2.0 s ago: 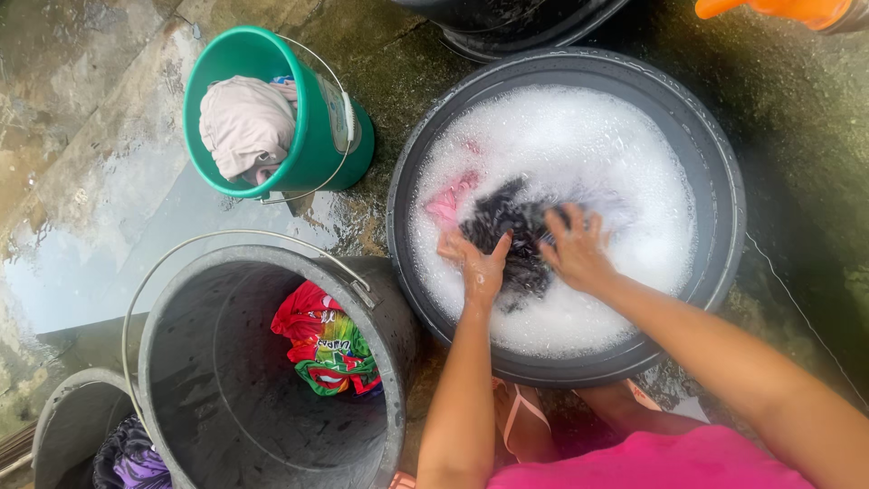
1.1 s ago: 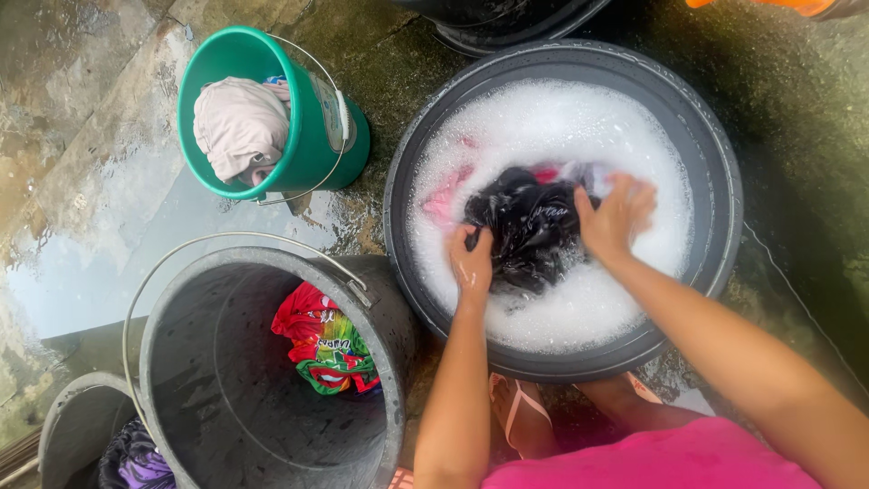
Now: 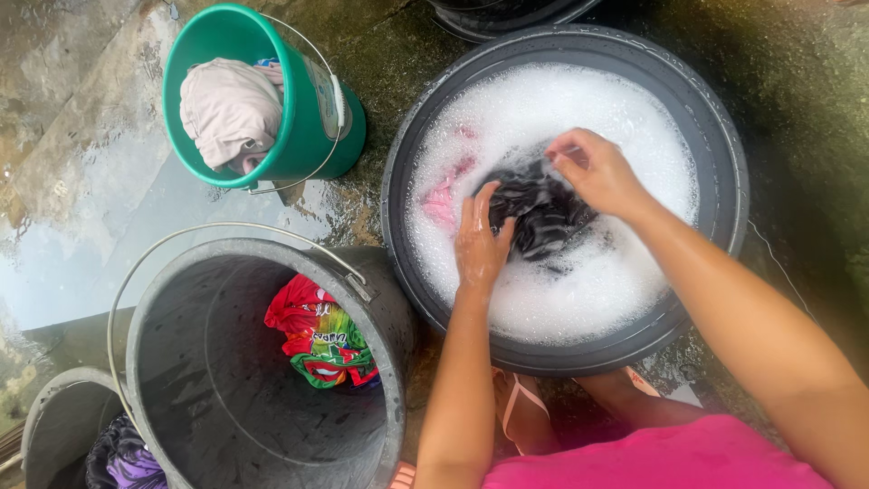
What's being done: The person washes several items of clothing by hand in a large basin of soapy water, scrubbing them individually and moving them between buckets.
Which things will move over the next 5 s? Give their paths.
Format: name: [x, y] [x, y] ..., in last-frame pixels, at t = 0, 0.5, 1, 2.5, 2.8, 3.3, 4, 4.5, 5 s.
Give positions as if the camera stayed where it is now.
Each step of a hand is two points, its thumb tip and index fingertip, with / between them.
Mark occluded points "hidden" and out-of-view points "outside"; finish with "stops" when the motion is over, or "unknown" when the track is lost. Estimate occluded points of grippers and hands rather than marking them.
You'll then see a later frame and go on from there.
black garment: [539, 208] [528, 226] [537, 215] [540, 207] [502, 218] [476, 173] [476, 191] stops
red and green printed shirt: [320, 333] [320, 333] [320, 333] [320, 333] [320, 333] [320, 333] [320, 333] [329, 340] [282, 380]
left hand: [515, 219]/[494, 176] [545, 252]/[526, 220] [515, 216]/[528, 209] [507, 235]/[484, 222] [490, 226]/[479, 221] [469, 210]/[456, 194] [426, 305]/[328, 255] [280, 360]/[291, 342] [237, 389]/[241, 358]
right hand: [552, 160]/[548, 155] [572, 213]/[597, 191] [542, 193]/[548, 206] [551, 220]/[583, 197] [516, 229]/[518, 214] [492, 174]/[502, 129] [351, 201]/[330, 177] [332, 345]/[309, 328] [244, 405]/[227, 398]

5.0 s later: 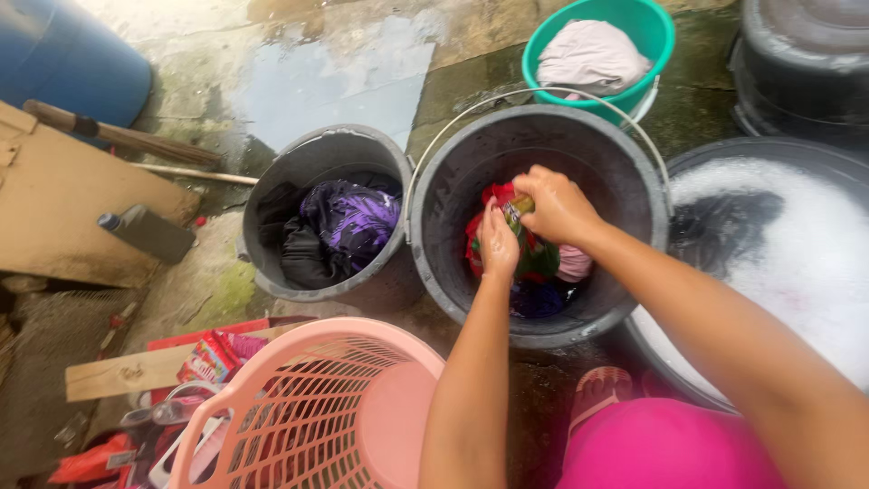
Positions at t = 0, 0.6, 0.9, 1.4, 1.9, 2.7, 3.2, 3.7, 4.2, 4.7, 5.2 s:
red and green printed shirt: [513, 231] outside outside [749, 310] [723, 343] [732, 320] [741, 313] [748, 309] [766, 309] [733, 314] [770, 295]
left hand: [498, 209]/[499, 196] outside outside [758, 310]/[754, 292] [767, 321]/[761, 304] [742, 302]/[739, 298] [769, 276]/[780, 281] [717, 323]/[716, 303] [779, 282]/[789, 291] [736, 302]/[715, 290] [768, 276]/[787, 283]
right hand: [525, 216]/[524, 202] outside outside [786, 305]/[798, 290] [742, 339]/[750, 330] [755, 315]/[785, 295] [743, 297]/[768, 283] [733, 333]/[763, 320] [733, 312]/[761, 300] [754, 354]/[750, 327] [737, 311]/[757, 310]

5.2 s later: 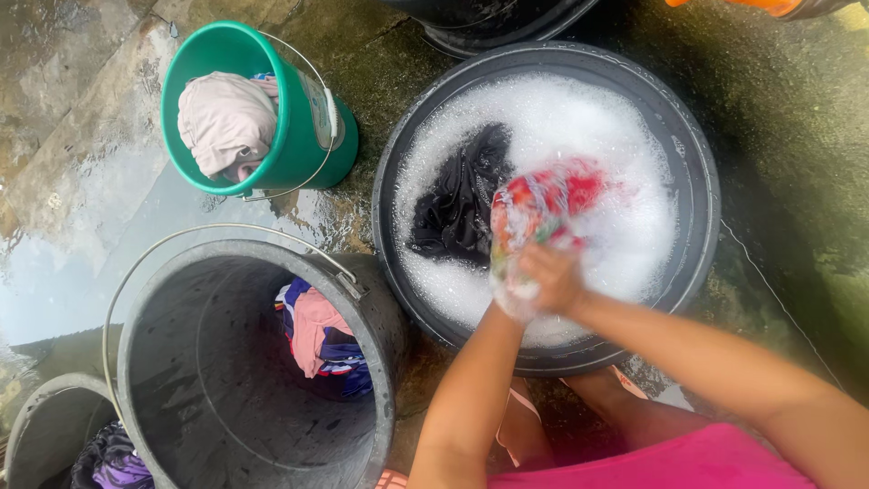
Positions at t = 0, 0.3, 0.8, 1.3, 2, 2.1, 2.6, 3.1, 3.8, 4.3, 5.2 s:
red and green printed shirt: [540, 217] [561, 212] [546, 178] [484, 78] [433, 176] [437, 175] [457, 171] stops
light pink garment: [318, 325] [318, 325] [318, 325] [318, 325] [318, 325] [318, 325] [339, 330] [342, 324] [420, 234] [563, 259] [555, 259]
left hand: [517, 214]/[541, 201] [544, 239]/[546, 229] [522, 203]/[517, 182] [481, 165]/[464, 135] [402, 196]/[374, 174] [365, 214]/[320, 187] [259, 372]/[260, 354] [299, 331]/[303, 317] [302, 229]/[308, 220] [554, 263]/[541, 244] [524, 245]/[521, 237]
right hand: [511, 280]/[522, 269] [575, 217]/[586, 191] [536, 180]/[532, 169] [425, 116]/[424, 68] [405, 223]/[383, 193] [361, 243]/[343, 209] [303, 352]/[292, 321] [321, 327]/[314, 305] [436, 173]/[476, 172] [588, 231]/[594, 207] [567, 218]/[583, 209]

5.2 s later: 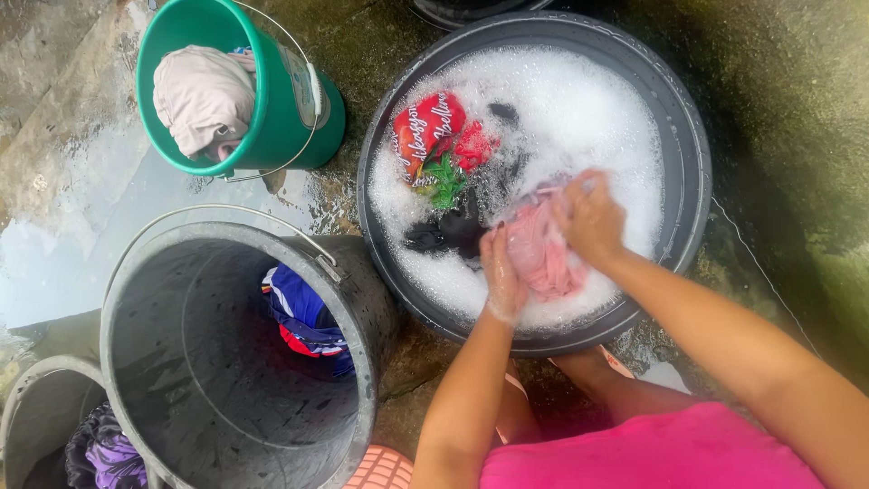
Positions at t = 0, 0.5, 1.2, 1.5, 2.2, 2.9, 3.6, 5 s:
light pink garment: [543, 247] [533, 251] [544, 238] [527, 252] [534, 239] [538, 248] [559, 206] [519, 110]
left hand: [512, 233]/[509, 225] [512, 242]/[526, 224] [508, 260]/[531, 257] [513, 240]/[537, 227] [495, 239]/[525, 229] [516, 245]/[526, 233] [524, 208]/[545, 196] [172, 367]/[148, 327]
right hand: [556, 204]/[572, 196] [518, 274]/[531, 263] [558, 231]/[565, 228] [522, 275]/[536, 245] [536, 248]/[549, 206] [548, 234]/[543, 210] [564, 183]/[576, 180] [213, 358]/[202, 325]

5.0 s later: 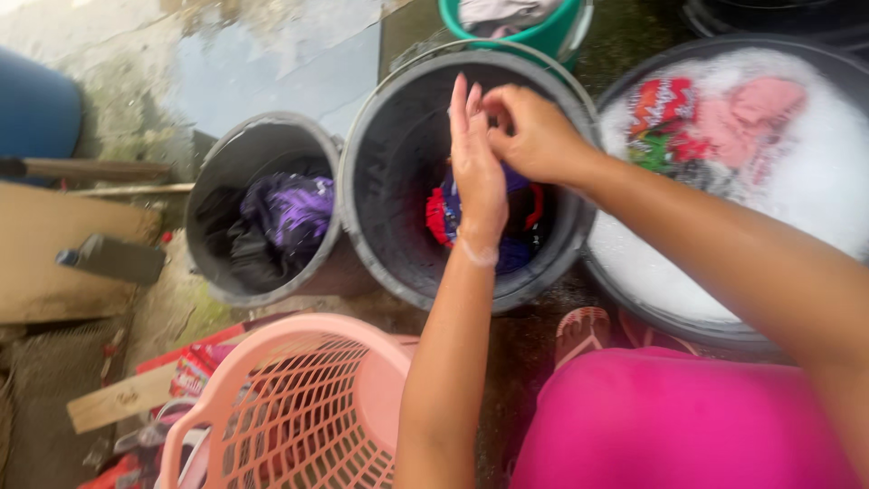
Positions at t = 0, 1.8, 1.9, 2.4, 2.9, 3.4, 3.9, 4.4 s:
blue and white jersey: [505, 224] outside outside [761, 197] [748, 220] [780, 218] [743, 230] [765, 227]
left hand: [477, 116]/[460, 83] outside [823, 32]/[822, 48] [737, 220]/[700, 215] [729, 226]/[710, 221] [742, 205]/[744, 208] [718, 206]/[732, 210] [739, 204]/[753, 209]

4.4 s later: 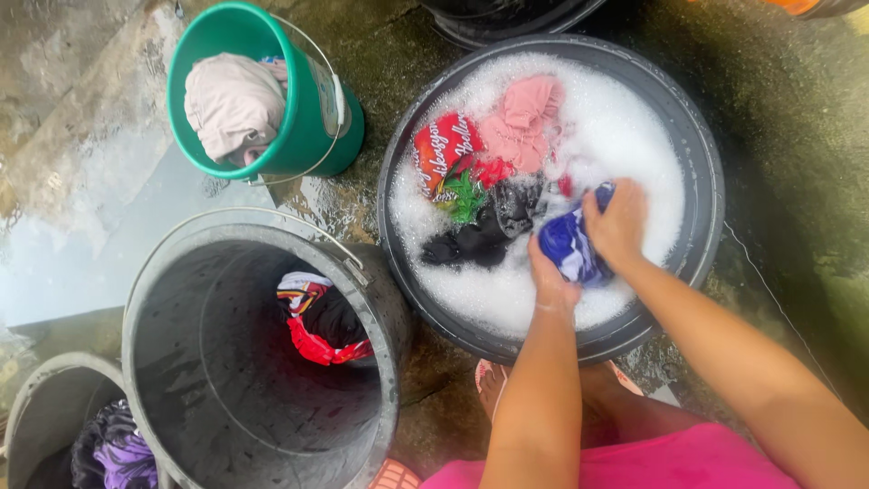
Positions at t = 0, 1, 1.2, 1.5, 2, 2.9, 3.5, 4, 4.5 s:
blue and white jersey: [576, 242] [556, 242] [576, 249] [614, 204] [570, 227] [575, 104] [551, 136] stops
small black cloth: [334, 318] [334, 318] [334, 318] [334, 318] [334, 318] [334, 318] [334, 318] [319, 339] [299, 342]
left hand: [544, 232]/[560, 228] [550, 256]/[542, 247] [541, 254]/[555, 249] [547, 234]/[566, 226] [543, 238]/[544, 232] [547, 130]/[544, 110] [247, 202]/[230, 168] [256, 372]/[261, 354] [227, 361]/[235, 341]
right hand: [580, 204]/[598, 197] [580, 247]/[583, 225] [585, 225]/[591, 209] [627, 227]/[644, 201] [576, 234]/[589, 210] [567, 124]/[593, 96] [298, 236]/[266, 211] [306, 349]/[300, 322] [283, 366]/[283, 342]

